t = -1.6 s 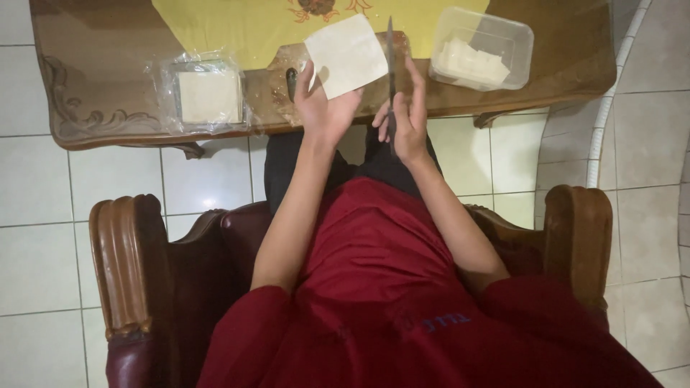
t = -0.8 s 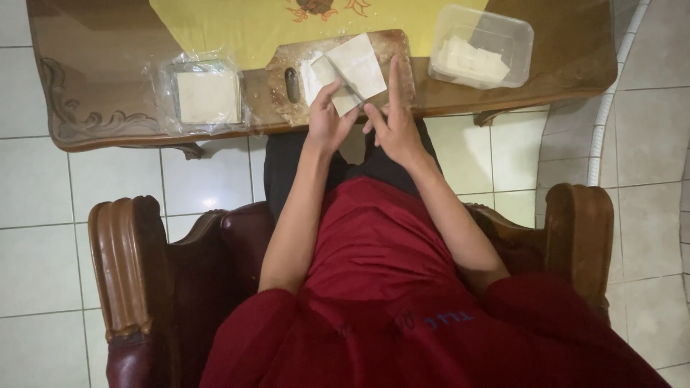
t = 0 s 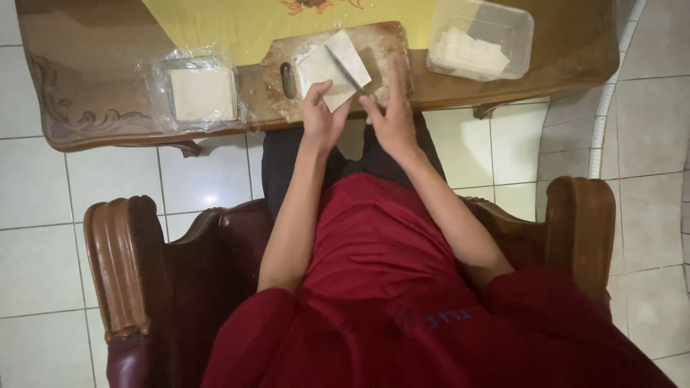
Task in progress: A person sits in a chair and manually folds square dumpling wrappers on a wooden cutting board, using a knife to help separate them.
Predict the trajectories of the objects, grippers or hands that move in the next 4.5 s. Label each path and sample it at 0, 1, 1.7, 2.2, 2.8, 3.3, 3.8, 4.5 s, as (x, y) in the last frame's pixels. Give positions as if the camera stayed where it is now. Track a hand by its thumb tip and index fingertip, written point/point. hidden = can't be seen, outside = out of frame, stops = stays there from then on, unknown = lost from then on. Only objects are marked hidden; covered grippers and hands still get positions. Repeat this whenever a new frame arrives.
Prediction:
dark-handled kitchen knife: (359, 91) (363, 86) (349, 96) (368, 86) (382, 88) (376, 89) (363, 88) (359, 92)
left hand: (332, 83)/(337, 79) (328, 82)/(335, 64) (328, 81)/(337, 63) (330, 82)/(336, 64) (323, 76)/(330, 58) (323, 78)/(323, 58) (326, 80)/(331, 60) (340, 86)/(357, 58)
right hand: (361, 99)/(392, 52) (364, 96)/(393, 55) (350, 100)/(372, 59) (369, 94)/(397, 50) (375, 87)/(398, 54) (372, 91)/(389, 60) (364, 95)/(385, 57) (363, 98)/(384, 56)

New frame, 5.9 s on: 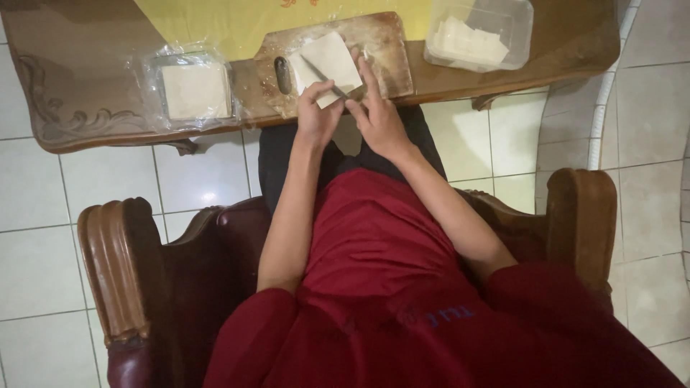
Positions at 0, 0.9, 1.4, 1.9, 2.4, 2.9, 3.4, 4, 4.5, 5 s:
square dumpling wrapper: (329, 69) (333, 78) (335, 79) (337, 79) (339, 80) (338, 80) (333, 77) (336, 81) stops
dark-handled kitchen knife: (342, 95) (372, 80) (353, 92) (366, 87) (371, 75) (354, 85) (368, 83) (342, 94) (360, 83) (347, 93)
left hand: (335, 83)/(345, 66) (339, 87)/(337, 50) (339, 85)/(332, 42) (340, 84)/(328, 40) (340, 81)/(331, 39) (340, 81)/(333, 38) (334, 87)/(325, 43) (337, 89)/(334, 44) (337, 86)/(324, 36) (343, 86)/(326, 37)
right hand: (348, 101)/(361, 60) (368, 83)/(385, 47) (354, 89)/(374, 46) (364, 87)/(387, 39) (376, 83)/(396, 43) (357, 88)/(372, 48) (367, 87)/(380, 49) (349, 100)/(358, 56) (363, 88)/(380, 50) (351, 95)/(360, 55)

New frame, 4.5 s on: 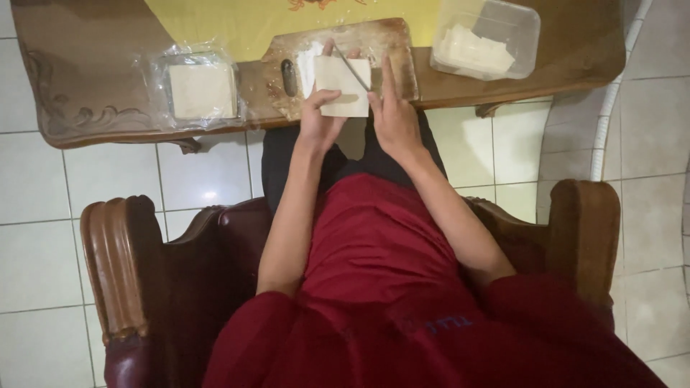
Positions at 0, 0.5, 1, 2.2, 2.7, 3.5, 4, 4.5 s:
square dumpling wrapper: (343, 87) (345, 91) (348, 94) (343, 90) (334, 87) (375, 87) (351, 87) (331, 74)
dark-handled kitchen knife: (367, 88) (353, 99) (370, 89) (354, 100) (367, 93) (438, 63) (418, 80) (368, 93)
left hand: (344, 91)/(332, 42) (349, 92)/(334, 43) (344, 92)/(351, 75) (343, 91)/(335, 44) (327, 89)/(324, 45) (311, 78)/(372, 77) (336, 81)/(355, 73) (309, 68)/(337, 44)
right hand: (369, 94)/(387, 56) (357, 101)/(367, 61) (372, 92)/(388, 55) (357, 97)/(375, 55) (368, 94)/(383, 59) (407, 76)/(433, 58) (388, 82)/(422, 51) (365, 95)/(384, 61)

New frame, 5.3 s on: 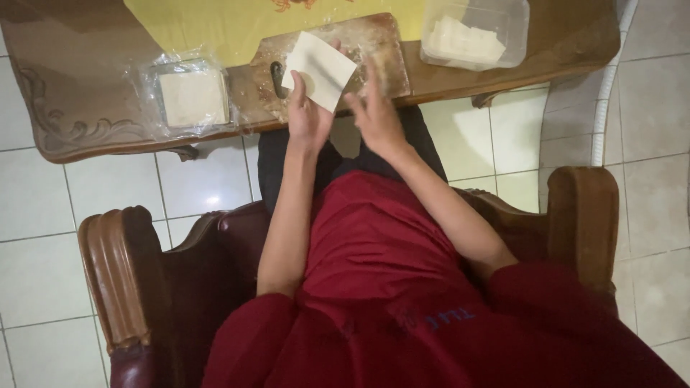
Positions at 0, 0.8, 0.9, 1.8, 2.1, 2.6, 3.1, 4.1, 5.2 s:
square dumpling wrapper: (320, 71) (329, 72) (327, 73) (323, 72) (325, 71) (316, 66) (325, 63) (337, 35) (327, 48)
dark-handled kitchen knife: (345, 95) (347, 96) (342, 94) (335, 82) (338, 77) (371, 72) (378, 60) (362, 54) (339, 50)
left hand: (294, 69)/(319, 41) (303, 69)/(338, 46) (301, 70)/(332, 47) (305, 68)/(340, 44) (305, 68)/(340, 46) (292, 75)/(307, 53) (299, 67)/(320, 45) (343, 61)/(342, 48) (337, 65)/(333, 40)
right hand: (347, 94)/(367, 51) (346, 93)/(367, 53) (343, 93)/(360, 55) (338, 83)/(350, 47) (341, 79)/(358, 45) (376, 77)/(397, 51) (352, 77)/(386, 35) (365, 59)/(389, 21) (347, 56)/(359, 15)

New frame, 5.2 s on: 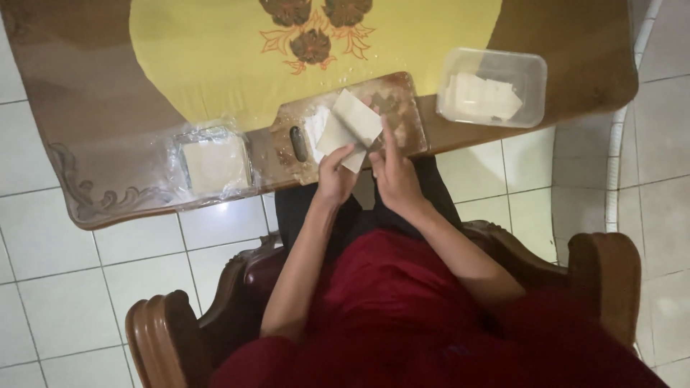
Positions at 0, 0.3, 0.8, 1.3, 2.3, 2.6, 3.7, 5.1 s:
square dumpling wrapper: (349, 129) (349, 116) (345, 135) (343, 138) (344, 143) (345, 148) (344, 147) (350, 151)
dark-handled kitchen knife: (364, 147) (360, 141) (372, 138) (379, 138) (378, 144) (380, 146) (377, 151) (365, 161)
left hand: (359, 146)/(354, 120) (350, 131)/(356, 116) (350, 150)/(359, 132) (345, 153)/(348, 133) (343, 157)/(346, 125) (348, 159)/(347, 128) (338, 155)/(333, 114) (351, 163)/(340, 119)
right hand: (372, 152)/(383, 116) (371, 146)/(381, 112) (379, 141)/(394, 107) (382, 138)/(400, 108) (381, 146)/(391, 114) (381, 146)/(395, 112) (381, 154)/(402, 125) (370, 162)/(382, 126)

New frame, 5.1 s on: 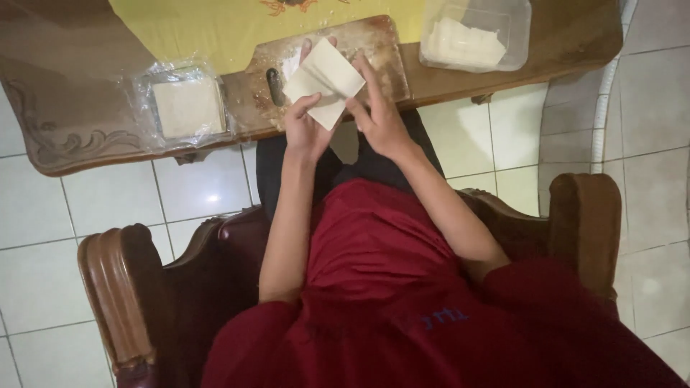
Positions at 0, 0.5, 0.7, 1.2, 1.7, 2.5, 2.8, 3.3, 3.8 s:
square dumpling wrapper: (325, 83) (324, 83) (324, 83) (346, 82) (406, 34) (344, 75) (341, 76) stops
dark-handled kitchen knife: (342, 96) (356, 84) (357, 81) (413, 52) (422, 73) (350, 93) (344, 94) (359, 84) (346, 91)
left hand: (325, 93)/(313, 48) (327, 95)/(332, 69) (325, 94)/(329, 73) (331, 82)/(329, 45) (332, 75)/(345, 49) (340, 96)/(357, 88) (338, 97)/(336, 98) (335, 88)/(339, 75) (335, 97)/(335, 94)
right hand: (347, 97)/(359, 54) (358, 87)/(377, 44) (362, 79)/(381, 40) (377, 52)/(426, 12) (390, 64)/(432, 30) (353, 101)/(375, 52) (350, 98)/(373, 53) (361, 84)/(389, 35) (350, 93)/(370, 47)

